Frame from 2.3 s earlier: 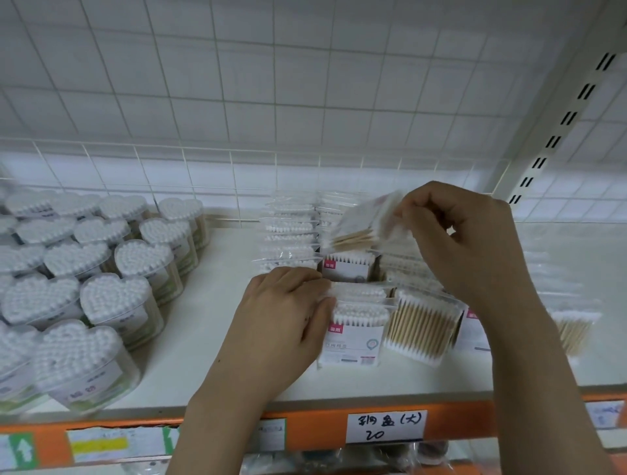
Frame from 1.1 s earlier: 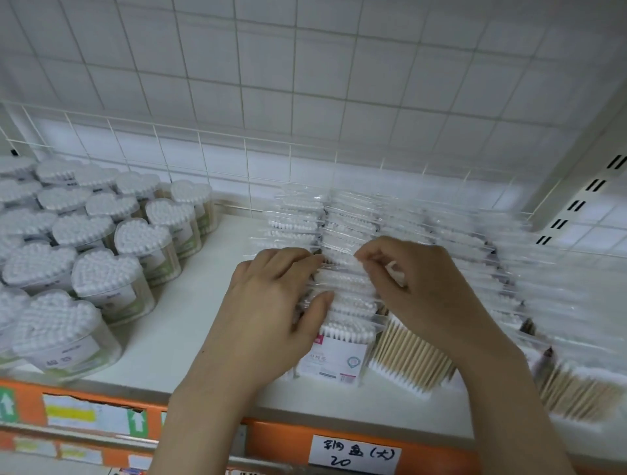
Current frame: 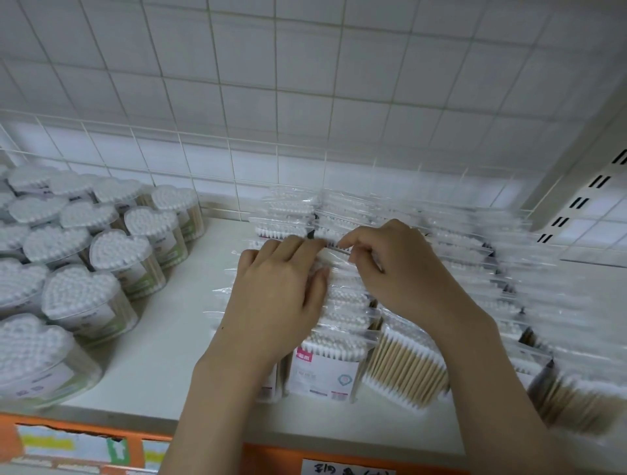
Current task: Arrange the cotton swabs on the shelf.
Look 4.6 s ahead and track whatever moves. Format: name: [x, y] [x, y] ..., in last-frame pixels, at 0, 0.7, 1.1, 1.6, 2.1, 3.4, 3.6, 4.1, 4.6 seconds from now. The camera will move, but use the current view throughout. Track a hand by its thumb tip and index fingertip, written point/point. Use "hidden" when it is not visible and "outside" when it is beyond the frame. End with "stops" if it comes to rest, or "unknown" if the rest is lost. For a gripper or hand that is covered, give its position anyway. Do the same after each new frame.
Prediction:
bag of cotton swabs: hidden hidden hidden [343, 212] [345, 212] [354, 193] [350, 191] [341, 210] hidden
left hand: [319, 269]/[323, 248] [328, 255]/[332, 213] [335, 251]/[330, 238] [339, 246]/[327, 239] [339, 245]/[329, 235] [340, 243]/[335, 227] [340, 243]/[332, 230] [339, 242]/[331, 235] [355, 239]/[343, 213]
right hand: [358, 245]/[335, 242] [364, 234]/[338, 236] [365, 223]/[341, 211] [365, 200]/[349, 191] [360, 193]/[350, 203] [372, 154]/[355, 152] [368, 150]/[349, 149] [351, 198]/[338, 200] [384, 240]/[373, 230]

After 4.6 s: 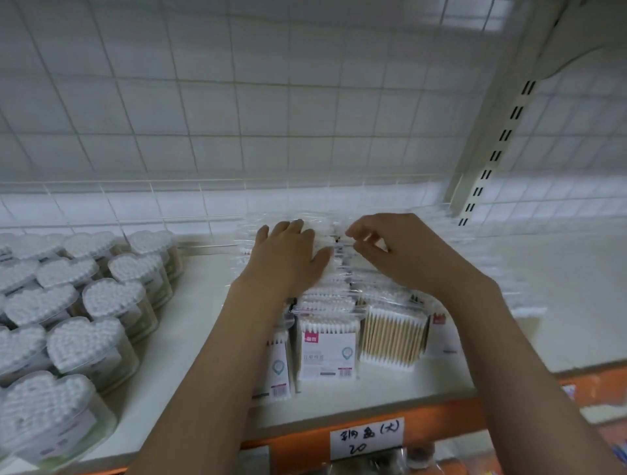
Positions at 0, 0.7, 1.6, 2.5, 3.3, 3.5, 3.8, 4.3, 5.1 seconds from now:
bag of cotton swabs: [393, 335] [385, 341] [417, 345] [402, 345] [408, 347] [409, 345] [401, 347] [398, 344] [390, 339]
bag of cotton swabs: hidden hidden [377, 317] [377, 317] [407, 297] [435, 288] [448, 272] [437, 266] [394, 303]
left hand: [329, 245]/[313, 227] [352, 336]/[347, 278] [350, 358]/[358, 302] [376, 346]/[365, 324] [379, 334]/[367, 324] [386, 332]/[371, 322] [402, 337]/[368, 327] [389, 363]/[384, 328] [374, 342]/[379, 317]
right hand: [354, 239]/[343, 234] [374, 325]/[369, 298] [434, 350]/[428, 338] [413, 282]/[395, 267] [397, 253]/[389, 262] [438, 235]/[431, 246] [449, 247]/[457, 253] [450, 230]/[436, 222] [403, 283]/[383, 291]

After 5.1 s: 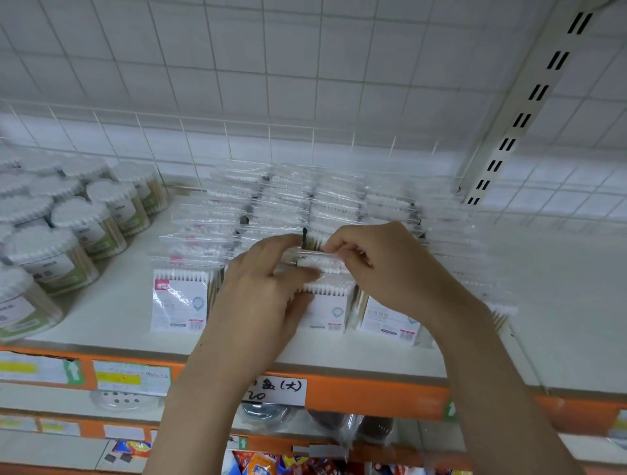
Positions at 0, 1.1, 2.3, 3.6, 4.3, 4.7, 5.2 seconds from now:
bag of cotton swabs: [318, 241] [330, 227] [325, 242] [327, 243] hidden hidden hidden
bag of cotton swabs: hidden hidden hidden [334, 219] [337, 198] [339, 199] [327, 229]
left hand: [301, 302]/[312, 278] [297, 287]/[310, 275] [298, 278]/[314, 258] [305, 265]/[320, 251] [307, 267]/[317, 252] [306, 267]/[317, 252] [305, 250]/[317, 224]
right hand: [346, 247]/[323, 252] [371, 194]/[351, 199] [342, 222]/[324, 223] [348, 193]/[343, 203] [367, 173]/[370, 164] [366, 167]/[359, 162] [338, 210]/[325, 215]

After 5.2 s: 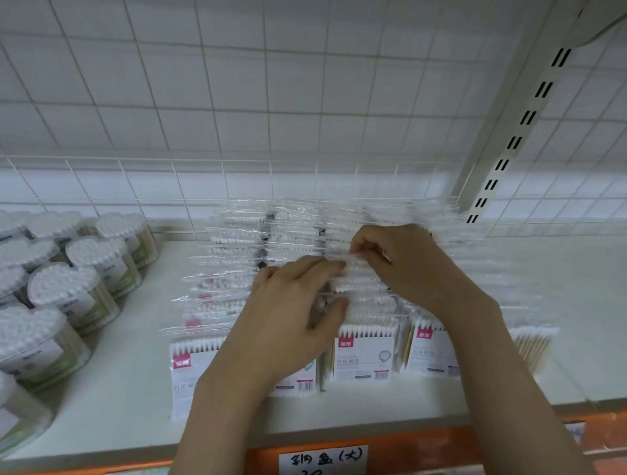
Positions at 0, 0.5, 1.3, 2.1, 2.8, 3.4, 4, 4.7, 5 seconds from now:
bag of cotton swabs: hidden hidden [347, 234] [361, 206] [365, 221] [350, 229] hidden hidden hidden
bag of cotton swabs: hidden hidden hidden hidden hidden hidden [345, 224] [360, 195] [359, 197]
left hand: [347, 298]/[347, 265] [336, 260]/[334, 239] [343, 254]/[345, 257] [341, 256]/[345, 262] [341, 255]/[342, 260] [337, 256]/[326, 265] [339, 254]/[333, 251] stops
right hand: [362, 246]/[348, 252] [365, 232]/[348, 232] [358, 225]/[351, 220] [396, 170]/[388, 184] [383, 186]/[369, 185] [371, 210]/[352, 214] [356, 205]/[348, 214] [381, 167]/[383, 177] [387, 171]/[378, 164]

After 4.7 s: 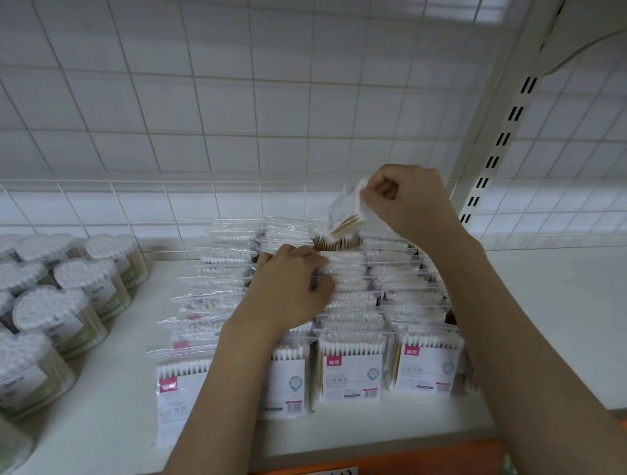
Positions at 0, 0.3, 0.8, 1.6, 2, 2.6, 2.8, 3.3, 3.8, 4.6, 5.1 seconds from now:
bag of cotton swabs: [347, 214] [345, 215] [338, 240] hidden hidden hidden hidden hidden hidden hidden hidden
bag of cotton swabs: hidden hidden hidden [333, 234] [339, 225] [346, 202] [350, 199] [338, 213] [344, 217] [331, 239] hidden
left hand: [329, 275]/[323, 268] [328, 275]/[324, 267] [327, 272]/[330, 253] [330, 258]/[322, 255] [330, 259]/[324, 251] [330, 258]/[325, 245] [330, 259]/[324, 244] [331, 259]/[324, 248] [331, 260]/[325, 231] [332, 243]/[320, 216] [333, 245]/[323, 244]
right hand: [366, 187]/[368, 196] [372, 190]/[363, 184] [351, 220]/[340, 221] [333, 223]/[333, 216] [348, 200]/[339, 210] [365, 172]/[360, 181] [375, 173]/[362, 174] [357, 179]/[340, 186] [363, 183]/[346, 190] [342, 220]/[328, 231] [346, 212]/[335, 207]

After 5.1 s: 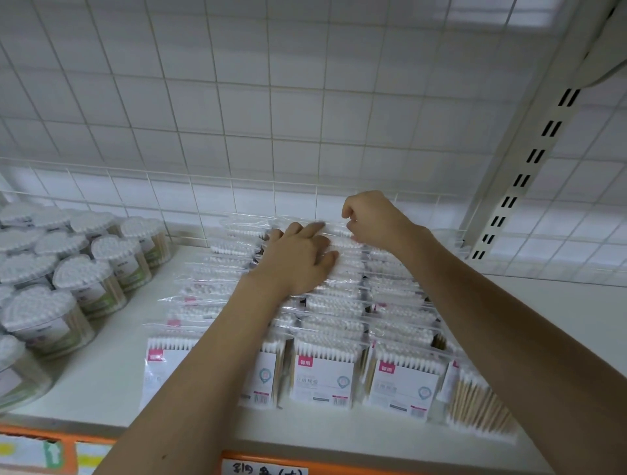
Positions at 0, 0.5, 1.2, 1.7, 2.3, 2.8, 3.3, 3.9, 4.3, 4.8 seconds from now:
bag of cotton swabs: [341, 232] [339, 233] [341, 204] [345, 203] [345, 224] [342, 232] hidden hidden hidden hidden
left hand: [335, 251]/[329, 248] [334, 250]/[330, 240] [335, 250]/[330, 240] [335, 251]/[330, 239] [335, 251]/[331, 239] [335, 250]/[332, 241] [360, 249]/[346, 232] [397, 355]/[388, 320] [376, 388]/[370, 356] [384, 382]/[374, 337]
right hand: [356, 219]/[346, 212] [357, 223]/[350, 229] [359, 177]/[367, 188] [373, 174]/[368, 172] [364, 207]/[345, 203] [358, 226]/[336, 220] [389, 238]/[370, 235] [437, 346]/[426, 342] [433, 372]/[426, 368] [430, 329]/[404, 316]

